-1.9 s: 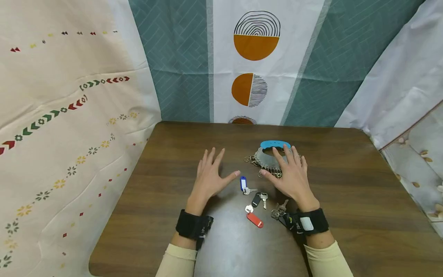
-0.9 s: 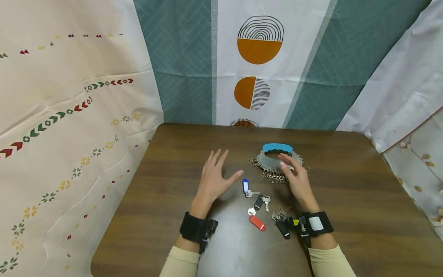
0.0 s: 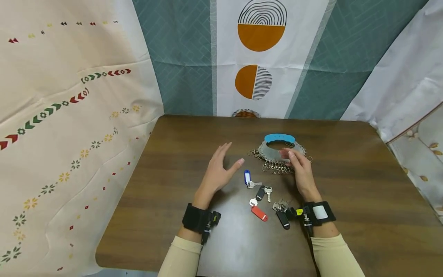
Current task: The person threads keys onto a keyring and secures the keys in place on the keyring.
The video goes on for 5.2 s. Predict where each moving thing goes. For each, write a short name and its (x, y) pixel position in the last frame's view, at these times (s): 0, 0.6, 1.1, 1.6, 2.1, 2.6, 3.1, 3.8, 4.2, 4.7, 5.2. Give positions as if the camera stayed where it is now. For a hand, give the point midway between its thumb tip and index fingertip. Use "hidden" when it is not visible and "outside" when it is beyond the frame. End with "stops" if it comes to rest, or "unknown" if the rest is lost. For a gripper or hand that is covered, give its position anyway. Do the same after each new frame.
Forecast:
left hand: (235, 152) (242, 161) (243, 168) (242, 169) (243, 170) (249, 177) (251, 185) (245, 187) (245, 186) (244, 187) (249, 179)
right hand: (285, 152) (283, 155) (282, 156) (281, 158) (281, 157) (280, 158) (279, 159) (282, 157) (294, 153) (307, 149) (302, 153)

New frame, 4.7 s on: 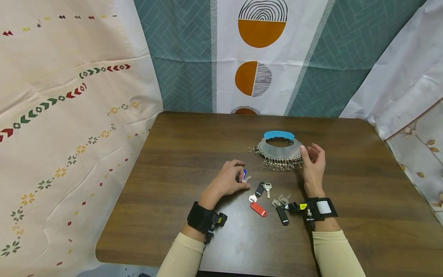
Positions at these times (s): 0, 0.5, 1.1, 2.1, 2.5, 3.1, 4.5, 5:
metal keyring plate with blue handle: (279, 149) (279, 149) (278, 151) (277, 154) (274, 151) (263, 144) (222, 152) (216, 169)
left hand: (243, 184) (248, 176) (249, 151) (260, 147) (257, 140) (247, 135) (200, 149) (194, 166)
right hand: (306, 146) (301, 150) (297, 149) (291, 155) (283, 147) (270, 144) (233, 148) (225, 160)

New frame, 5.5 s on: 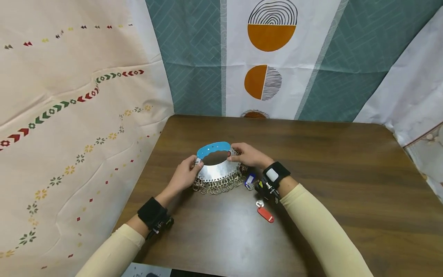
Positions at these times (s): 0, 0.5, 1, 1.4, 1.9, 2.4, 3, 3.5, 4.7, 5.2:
left hand: (199, 165) (200, 159) (196, 154) (210, 131) (226, 134) (232, 145) (233, 150) (238, 176) (236, 176) (234, 169)
right hand: (227, 158) (229, 156) (241, 145) (266, 133) (270, 142) unknown

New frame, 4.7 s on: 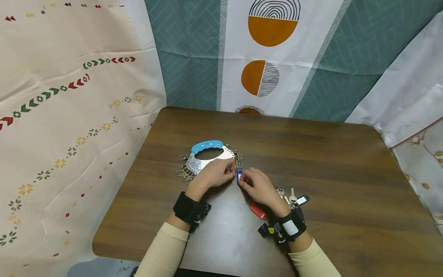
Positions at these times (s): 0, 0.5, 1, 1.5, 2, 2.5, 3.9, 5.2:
metal keyring plate with blue handle: (209, 158) (209, 158) (209, 158) (216, 160) (222, 160) (220, 160) (218, 161) (216, 163)
key with blue tag: (239, 177) (249, 176) (248, 184) (243, 178) stops
left hand: (231, 173) (229, 166) (235, 166) (238, 167) (239, 168) (239, 170) (237, 170) (241, 170)
right hand: (239, 184) (249, 169) (241, 175) (241, 168) stops

